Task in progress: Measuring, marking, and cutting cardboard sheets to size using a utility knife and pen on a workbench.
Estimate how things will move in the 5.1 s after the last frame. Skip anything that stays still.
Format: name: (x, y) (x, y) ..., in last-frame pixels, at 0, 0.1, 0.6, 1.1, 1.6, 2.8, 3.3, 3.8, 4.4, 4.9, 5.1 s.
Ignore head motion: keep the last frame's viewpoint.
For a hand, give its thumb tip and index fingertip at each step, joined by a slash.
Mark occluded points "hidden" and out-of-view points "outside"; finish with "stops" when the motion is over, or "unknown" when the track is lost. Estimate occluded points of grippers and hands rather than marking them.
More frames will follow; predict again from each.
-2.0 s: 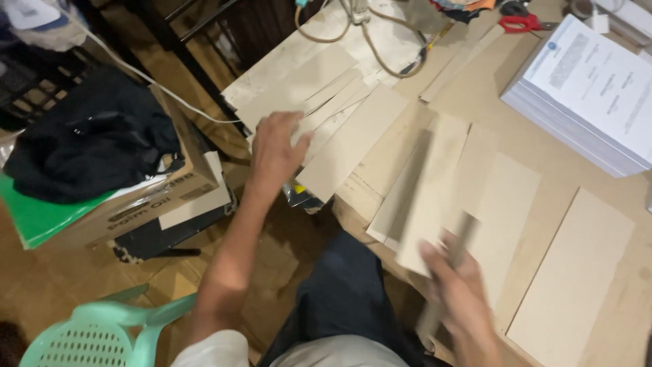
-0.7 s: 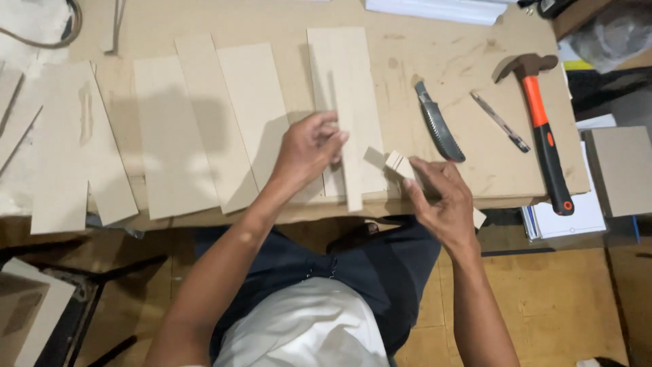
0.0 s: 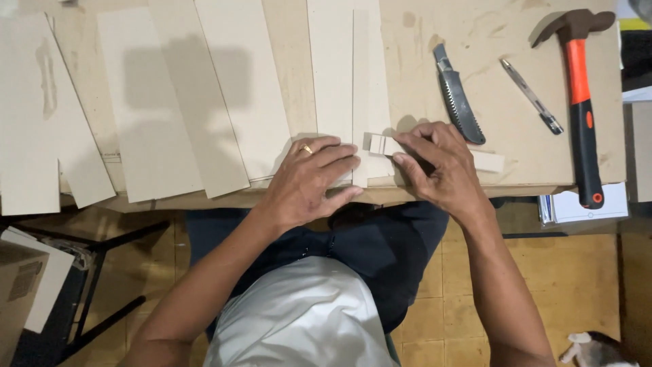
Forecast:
small cardboard gauge strip with pen marks: (436, 154) (432, 149) (425, 144) (426, 139) (436, 128) (424, 118) stops
long narrow cardboard strip: (361, 98) (360, 96) (359, 93) (357, 86) (353, 81) (353, 69) (357, 74) stops
long wide cardboard strip: (199, 92) (199, 92) (199, 92) (199, 92) (199, 92) (199, 92) (199, 92) (199, 92) (199, 92) (253, 73) (316, 66)
left hand: (359, 191)/(358, 162) (359, 189)/(357, 161) (360, 187)/(356, 161) (359, 184)/(356, 158) (360, 166)/(359, 143) (355, 158)/(355, 141) (190, 141)/(162, 113) (76, 170)/(50, 150) (248, 145)/(159, 85) (247, 110)/(208, 57) (313, 107)/(289, 57)
right hand: (396, 156)/(395, 138) (390, 152)/(388, 135) (383, 149)/(378, 135) (383, 149)/(378, 133) (395, 132)/(388, 113) (380, 128)/(371, 115) stops

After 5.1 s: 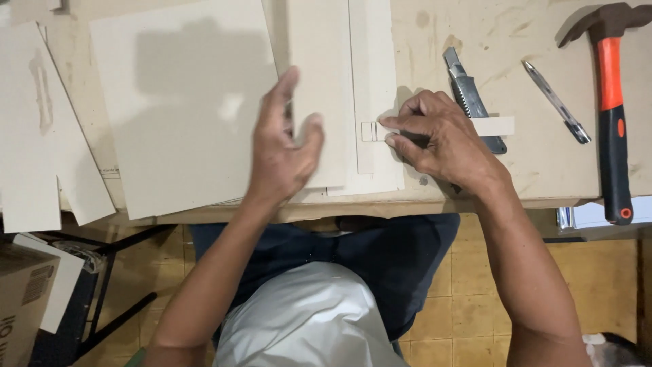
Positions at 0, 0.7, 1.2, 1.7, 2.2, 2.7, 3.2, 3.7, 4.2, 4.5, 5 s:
small cardboard gauge strip with pen marks: (438, 128) (438, 129) (435, 129) (438, 147) stops
long wide cardboard strip: (318, 76) (336, 79) (337, 80) (339, 83) (337, 87) stops
left hand: (314, 121)/(288, 68) (346, 132)/(321, 83) (343, 127)/(319, 84) (345, 127)/(325, 88) (349, 190)/(337, 126) (346, 190)/(335, 134) (346, 190)/(332, 141) (344, 190)/(341, 139) (350, 185)/(334, 149) (356, 162)/(341, 136) (364, 183)/(346, 138)
right hand: (390, 142)/(380, 123) (389, 143)/(380, 123) (390, 142)/(377, 125) (391, 159)/(379, 145) stops

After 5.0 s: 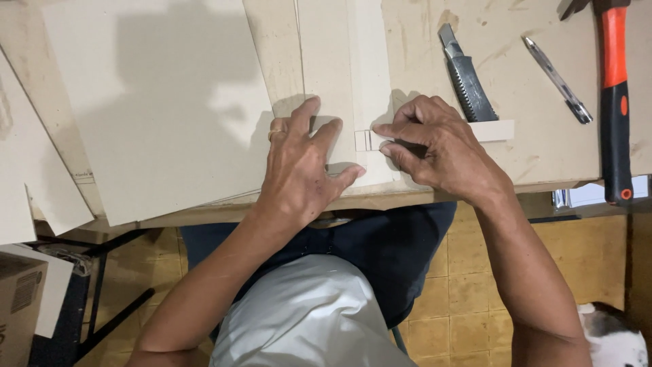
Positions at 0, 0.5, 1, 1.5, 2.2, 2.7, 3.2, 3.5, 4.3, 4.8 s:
small cardboard gauge strip with pen marks: (435, 136) (435, 135) (440, 134) outside outside outside outside outside outside outside
long wide cardboard strip: (327, 73) (328, 74) (327, 44) (326, 54) (327, 61) (326, 60) (325, 61) (326, 61) stops
left hand: (359, 174)/(338, 127) (353, 159)/(338, 133) (344, 155)/(353, 62) (351, 160)/(355, 51) (355, 184)/(353, 49) stops
right hand: (384, 152)/(374, 129) (383, 153)/(375, 129) (392, 147)/(382, 131) outside outside outside outside outside outside outside

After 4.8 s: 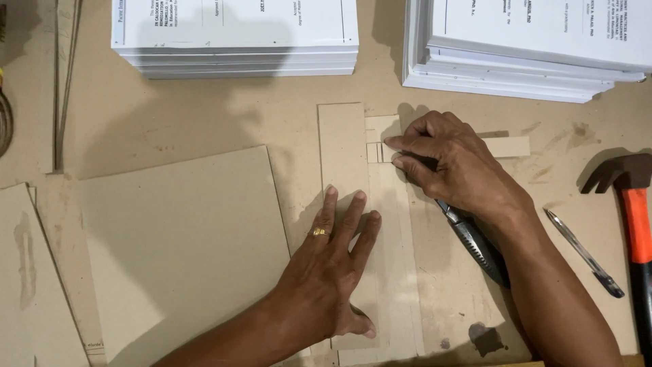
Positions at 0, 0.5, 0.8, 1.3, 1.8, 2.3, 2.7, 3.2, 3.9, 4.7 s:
small cardboard gauge strip with pen marks: (448, 149) (450, 148) (450, 149) (451, 150) (488, 142) (463, 316) (459, 327) (460, 324) (463, 318) (458, 308)
left hand: (373, 341)/(375, 219) (373, 340)/(375, 219) (373, 340)/(375, 219) (374, 342)/(376, 219) (369, 330)/(376, 216) (369, 327)/(375, 211) (366, 327)/(372, 212) (372, 322)/(372, 213) (368, 327)/(370, 213) (374, 329)/(367, 210)
right hand: (398, 165)/(386, 142) (396, 166)/(386, 143) (396, 165)/(386, 143) (396, 165)/(387, 144) (426, 160)/(418, 137) (413, 333)/(403, 302) (407, 333)/(395, 311) (406, 333)/(395, 309) (405, 317)/(390, 299) (401, 301)/(411, 309)

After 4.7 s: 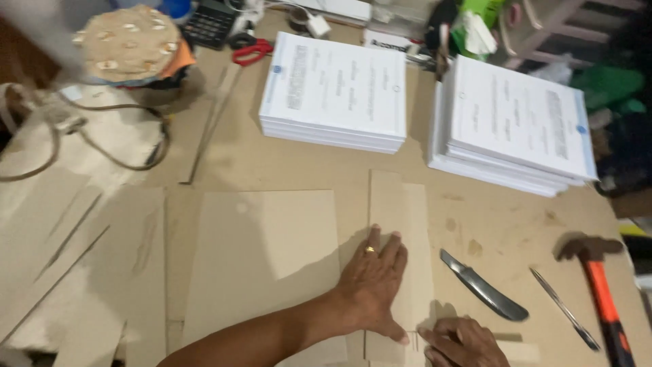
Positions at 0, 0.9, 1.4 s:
small cardboard gauge strip with pen marks: (474, 347) (507, 361) (498, 345)
left hand: (406, 348)/(404, 249) (399, 354)/(401, 246) (393, 338)/(396, 243)
right hand: (424, 338)/(432, 347) (468, 342)/(463, 316) (464, 325)/(460, 301)

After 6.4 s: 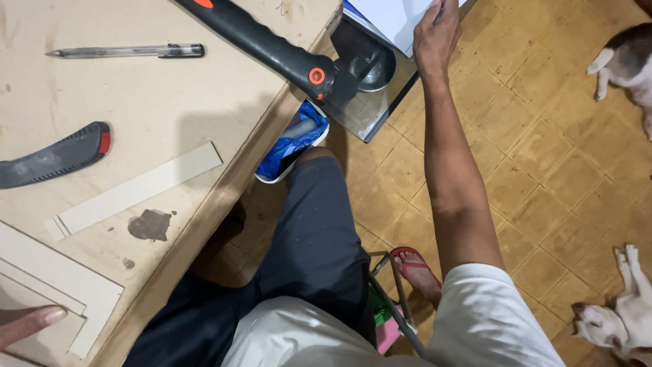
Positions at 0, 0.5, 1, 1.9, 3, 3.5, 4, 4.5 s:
long wide cardboard strip: hidden (5, 314) outside outside outside outside outside outside
right hand: (440, 2)/(434, 1) (417, 6)/outside unknown

